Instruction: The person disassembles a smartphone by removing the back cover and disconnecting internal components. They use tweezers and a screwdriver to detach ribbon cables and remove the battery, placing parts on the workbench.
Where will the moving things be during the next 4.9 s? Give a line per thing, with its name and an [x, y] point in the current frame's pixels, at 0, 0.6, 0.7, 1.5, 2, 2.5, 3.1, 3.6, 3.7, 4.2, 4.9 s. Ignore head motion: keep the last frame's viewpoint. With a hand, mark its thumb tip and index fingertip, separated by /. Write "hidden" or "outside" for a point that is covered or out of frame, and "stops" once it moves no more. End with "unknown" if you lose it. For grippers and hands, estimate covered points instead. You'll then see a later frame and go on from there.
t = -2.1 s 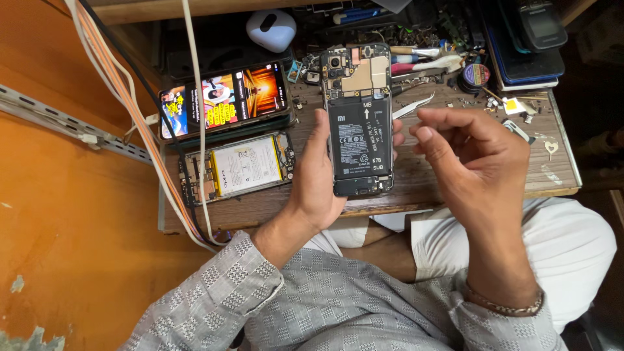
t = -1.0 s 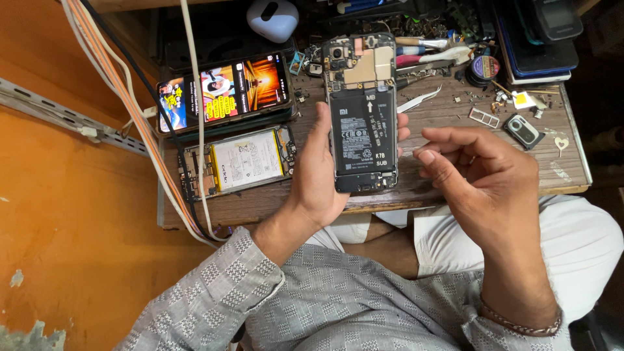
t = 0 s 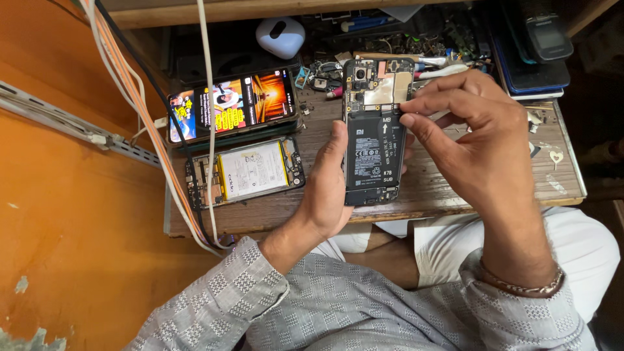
opened Mi smartphone with black battery: [376, 132] [385, 136] [386, 137] [384, 136] [384, 136] [383, 140] [364, 133] [361, 134] [360, 134] [360, 132] [351, 128]
black precision screwdriver: [426, 95] [426, 95] [426, 95] [426, 95] [426, 95] [426, 95] [426, 95] [426, 95] [426, 95] [426, 95] [412, 92]
left hand: [333, 122]/[395, 128] [347, 129]/[400, 132] [347, 132]/[401, 134] [341, 126]/[400, 133] [340, 127]/[395, 132] [345, 132]/[396, 136] [324, 124]/[384, 124] [321, 122]/[381, 120] [320, 123]/[382, 121] [318, 122]/[380, 117] [304, 124]/[372, 112]
right hand: [403, 119]/[405, 102] [412, 126]/[418, 110] [415, 124]/[422, 108] [412, 128]/[416, 117] [399, 125]/[409, 111] [398, 130]/[410, 114] [424, 144]/[434, 131] [388, 210]/[399, 180] [387, 207]/[399, 183] [392, 208]/[407, 185] [403, 108]/[388, 100]

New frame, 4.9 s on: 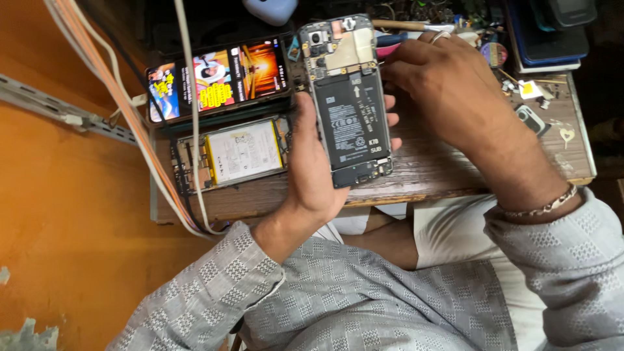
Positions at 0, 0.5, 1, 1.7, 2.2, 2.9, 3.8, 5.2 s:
black precision screwdriver: [411, 62] [411, 56] [478, 116] [429, 154] [406, 180] [386, 182] [392, 182] [397, 178]
left hand: [295, 97]/[370, 83] [300, 97]/[374, 86] [295, 96]/[369, 83] [298, 94]/[371, 89] [296, 98]/[368, 89] [297, 97]/[368, 97] [299, 97]/[368, 96] [300, 93]/[369, 91]
right hand: [403, 80]/[388, 71] [441, 78]/[406, 55] [470, 113]/[579, 72] [412, 162]/[494, 132] [390, 188]/[447, 165] [396, 179]/[401, 147] [400, 177]/[437, 132] [409, 177]/[436, 135]

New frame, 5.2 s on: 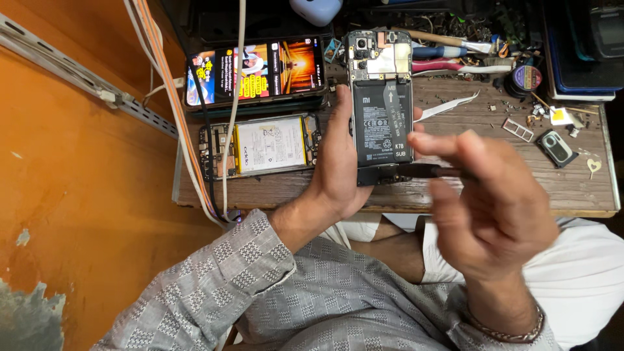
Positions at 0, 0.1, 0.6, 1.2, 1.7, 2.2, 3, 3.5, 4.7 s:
black precision screwdriver: [429, 172] [430, 169] [428, 147] [420, 158] [415, 160] [415, 147] [414, 124] [438, 126] [546, 136]
small black speaker cover piece: [376, 175] [376, 175] [372, 175] [371, 172] [371, 172] [369, 167] [373, 145] [392, 137] [452, 126]
left hand: [337, 88]/[402, 93] [336, 89]/[402, 92] [330, 88]/[396, 93] [332, 87]/[397, 91] [331, 87]/[397, 90] [327, 86]/[394, 90] [350, 97]/[381, 91] [344, 89]/[398, 97] [331, 87]/[403, 90]
right hand: [437, 175]/[473, 133] [443, 177]/[482, 134] [396, 193]/[397, 167] [392, 175]/[388, 157] [403, 183]/[396, 159] [407, 167]/[393, 152] [386, 156]/[396, 143] [406, 156]/[412, 145] [552, 141]/[564, 119]

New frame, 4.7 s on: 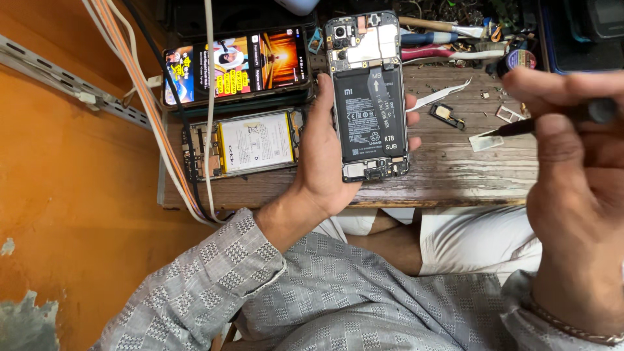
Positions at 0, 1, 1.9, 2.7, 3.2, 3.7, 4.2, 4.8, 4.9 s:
opened Mi smartphone with black battery: [369, 97] [364, 93] [364, 93] [365, 96] [359, 93] [360, 97] [357, 95] stops
black precision screwdriver: [541, 123] [442, 160] [441, 134] stops
curved silver tweezers: [437, 97] [437, 97] [418, 90] [564, 88] [447, 239] [449, 232] [436, 220] [434, 215] [427, 225]
left hand: [318, 77]/[394, 78] [312, 76]/[388, 73] [314, 77]/[388, 76] [317, 76]/[390, 77] [311, 76]/[383, 73] [312, 81]/[385, 77] [318, 84]/[382, 78] stops
right hand: [550, 127]/[562, 103] [447, 173]/[462, 156] [467, 78]/[431, 73] [560, 94]/[570, 91] [418, 217]/[426, 201] [418, 198]/[429, 186] [411, 182]/[423, 174] [409, 176]/[420, 168] [404, 181]/[417, 175]

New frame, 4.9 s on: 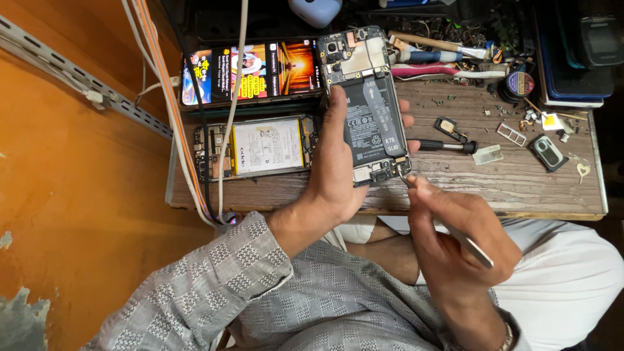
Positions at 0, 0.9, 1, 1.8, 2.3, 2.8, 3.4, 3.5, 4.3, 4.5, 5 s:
curved silver tweezers: [450, 225] [433, 232] [431, 230] [453, 226] [455, 222] [454, 232] [481, 240] [511, 235] [488, 191] [489, 193] [492, 199]
left hand: [331, 92]/[390, 91] [323, 88]/[391, 86] [319, 88]/[389, 86] [391, 166]/[407, 90] [389, 155]/[405, 92] [393, 154]/[406, 95] [397, 160]/[412, 101] [398, 161]/[413, 103] [395, 156]/[408, 102] stops
right hand: [413, 188]/[427, 183] [402, 203]/[415, 210] [403, 205]/[416, 212] [419, 209]/[438, 223] [416, 197]/[439, 207] [414, 203]/[438, 204] [436, 230]/[460, 219] [464, 216]/[487, 208] [468, 185]/[474, 185] [467, 184]/[472, 186] [466, 190]/[477, 190]

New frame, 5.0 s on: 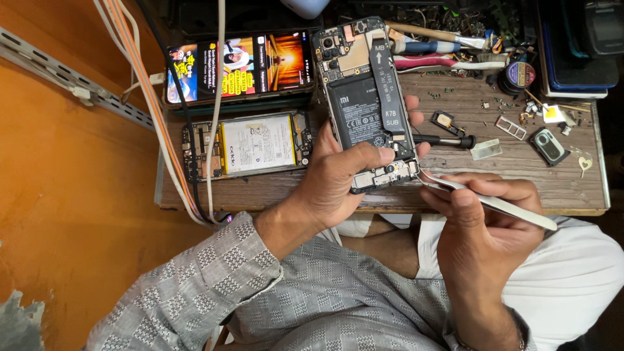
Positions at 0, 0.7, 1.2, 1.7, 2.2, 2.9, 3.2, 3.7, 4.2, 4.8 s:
curved silver tweezers: [490, 202] [489, 199] [494, 198] [484, 207] [489, 204] [488, 202] [490, 200] [488, 200] [541, 201] [543, 205]
right hand: [464, 190]/[476, 190] [467, 190]/[477, 190] [470, 186]/[476, 186] [451, 194]/[471, 193] [466, 196]/[482, 193] [467, 196]/[480, 189] [471, 194]/[479, 185] [469, 194]/[478, 188] [579, 208]/[526, 198] [578, 198]/[512, 214]

